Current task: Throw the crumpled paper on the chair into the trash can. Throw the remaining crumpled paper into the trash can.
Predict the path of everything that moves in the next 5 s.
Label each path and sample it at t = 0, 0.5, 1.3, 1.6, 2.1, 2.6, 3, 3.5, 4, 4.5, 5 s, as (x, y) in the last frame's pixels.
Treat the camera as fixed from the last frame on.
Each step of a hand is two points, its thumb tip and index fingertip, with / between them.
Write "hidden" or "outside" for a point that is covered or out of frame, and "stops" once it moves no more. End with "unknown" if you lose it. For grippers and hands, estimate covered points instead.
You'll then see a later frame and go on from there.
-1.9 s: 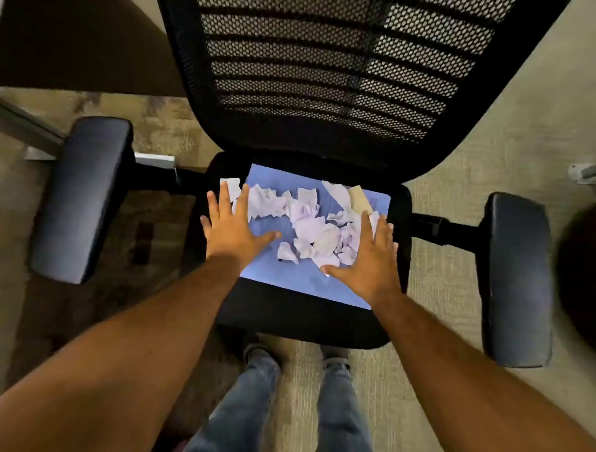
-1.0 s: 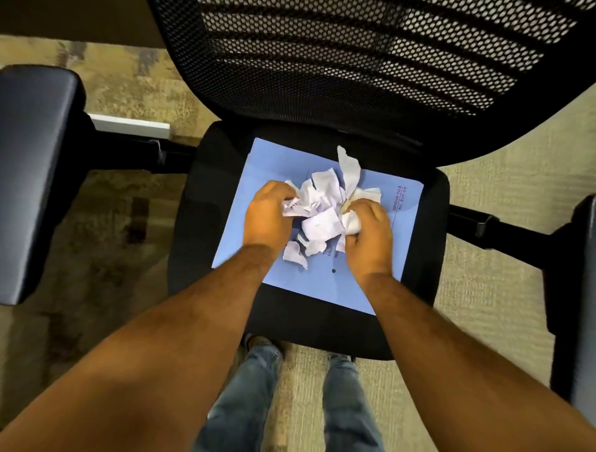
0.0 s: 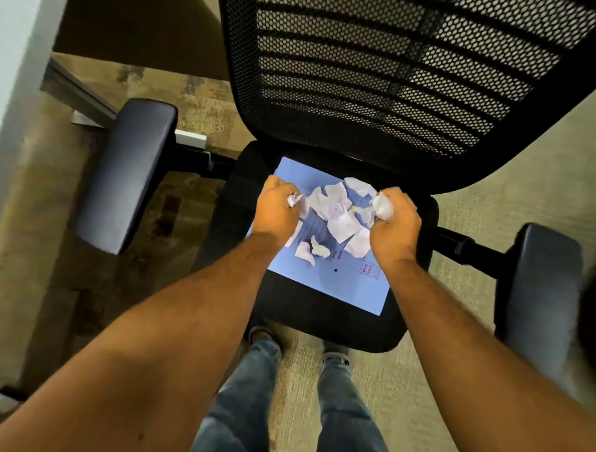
bunch of crumpled white paper: (297, 201) (262, 212) outside outside outside outside outside outside hidden hidden hidden
bunch of crumpled white paper: (381, 207) (342, 220) outside outside outside outside outside outside hidden hidden hidden
left hand: (291, 201)/(295, 203) (262, 210)/(259, 229) outside outside outside outside outside outside outside (187, 451)/(148, 399) (322, 304)/(289, 255)
right hand: (381, 221)/(375, 206) (341, 228)/(331, 225) outside outside outside outside outside outside outside (257, 423)/(270, 380) (363, 289)/(381, 249)

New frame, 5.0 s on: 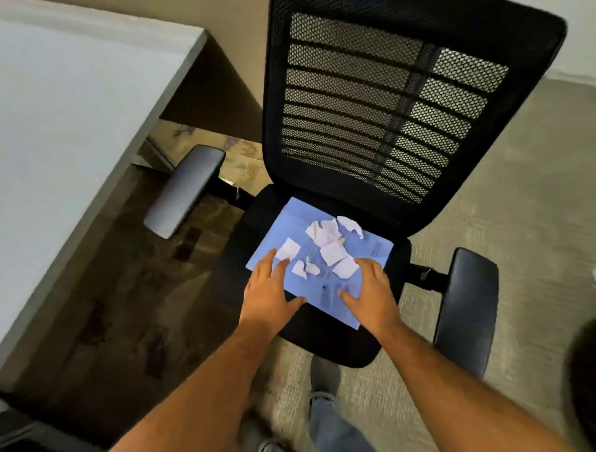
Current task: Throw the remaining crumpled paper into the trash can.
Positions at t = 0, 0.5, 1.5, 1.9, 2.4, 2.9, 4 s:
bunch of crumpled white paper: (321, 233) (321, 233) (317, 248) (318, 247) (318, 246) (317, 254) (279, 241)
bunch of crumpled white paper: (339, 256) (339, 256) (342, 254) (341, 250) (339, 250) (340, 253) (321, 246)
left hand: (307, 296)/(288, 257) (316, 281)/(310, 234) (319, 254)/(314, 245) (319, 252)/(323, 233) (316, 254)/(317, 228) (318, 257)/(318, 242) (286, 241)/(277, 254)
right hand: (341, 293)/(357, 264) (327, 270)/(352, 220) (341, 260)/(344, 247) (338, 259)/(345, 234) (340, 258)/(341, 247) (329, 264)/(337, 244) (312, 248)/(314, 256)

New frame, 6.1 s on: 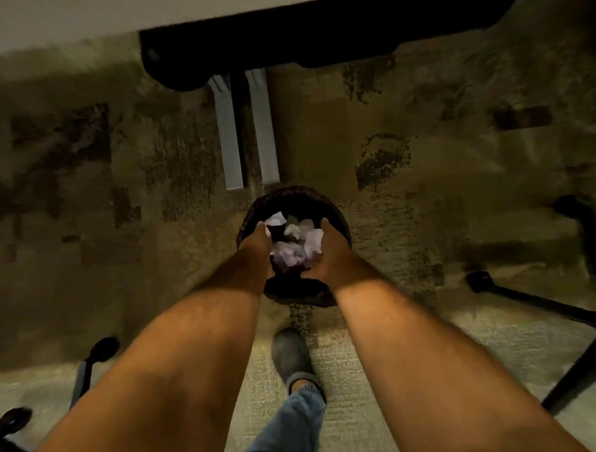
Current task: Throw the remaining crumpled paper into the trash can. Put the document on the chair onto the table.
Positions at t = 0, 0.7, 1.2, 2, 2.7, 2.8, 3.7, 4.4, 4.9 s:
left hand: (266, 223)/(276, 239) (409, 209)/(399, 207) outside outside outside outside outside unknown
right hand: (317, 223)/(304, 239) (449, 226)/(445, 222) outside outside outside outside outside unknown

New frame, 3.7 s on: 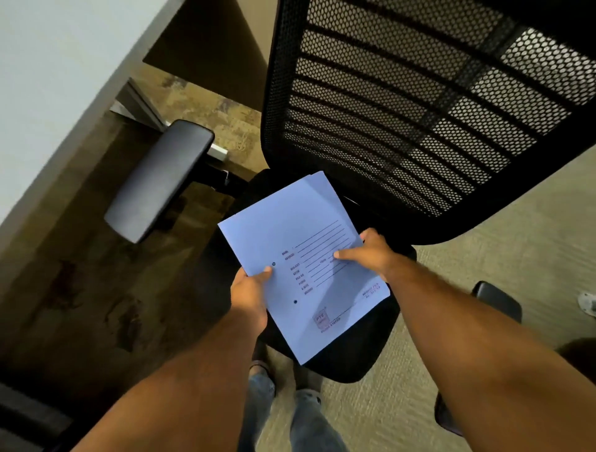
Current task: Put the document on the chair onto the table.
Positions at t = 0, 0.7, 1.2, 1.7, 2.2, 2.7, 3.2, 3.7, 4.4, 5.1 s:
blue document folder: (304, 265) (190, 251) outside hidden hidden hidden outside outside outside outside
left hand: (272, 271)/(266, 261) (107, 308)/(98, 290) outside unknown
right hand: (334, 254)/(355, 240) (271, 250)/(265, 221) outside unknown

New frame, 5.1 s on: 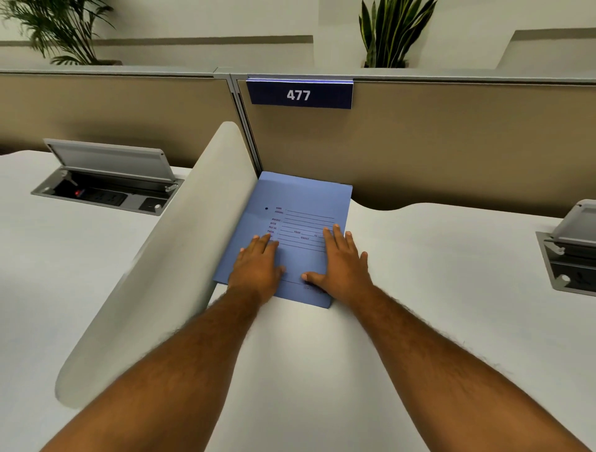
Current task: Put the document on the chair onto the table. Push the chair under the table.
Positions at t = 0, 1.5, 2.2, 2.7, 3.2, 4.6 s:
blue document folder: (289, 237) (291, 212) stops
left hand: (281, 263)/(273, 237) outside unknown
right hand: (301, 271)/(329, 227) outside unknown

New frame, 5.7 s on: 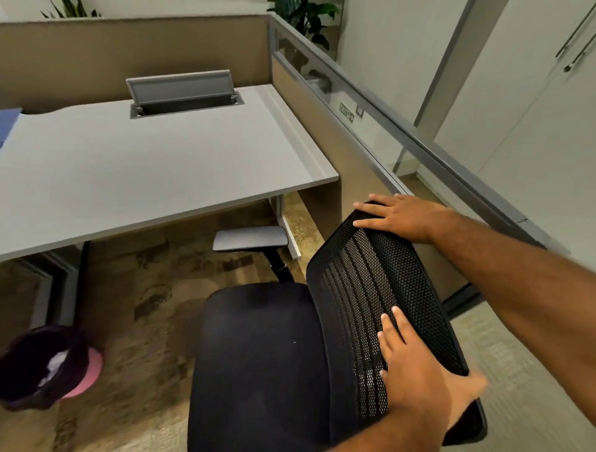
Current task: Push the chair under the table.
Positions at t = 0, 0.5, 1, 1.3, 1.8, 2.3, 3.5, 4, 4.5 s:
black mesh office chair: (326, 349) (288, 360) (219, 407) (179, 398) (159, 385) (128, 372) (174, 313) (185, 292) (192, 273)
left hand: (479, 376)/(396, 306) (342, 405)/(336, 342) outside/(219, 421) outside/(164, 442) outside outside outside/(39, 336) (27, 321)/(63, 291) (51, 265)/(77, 245)
right hand: (393, 236)/(350, 218) (355, 284)/(308, 256) (269, 328)/(224, 293) (230, 345)/(195, 306) (196, 375)/(178, 324) (170, 402)/(169, 351) (180, 314)/(182, 293) (189, 271)/(190, 251) (189, 238)/(192, 216)

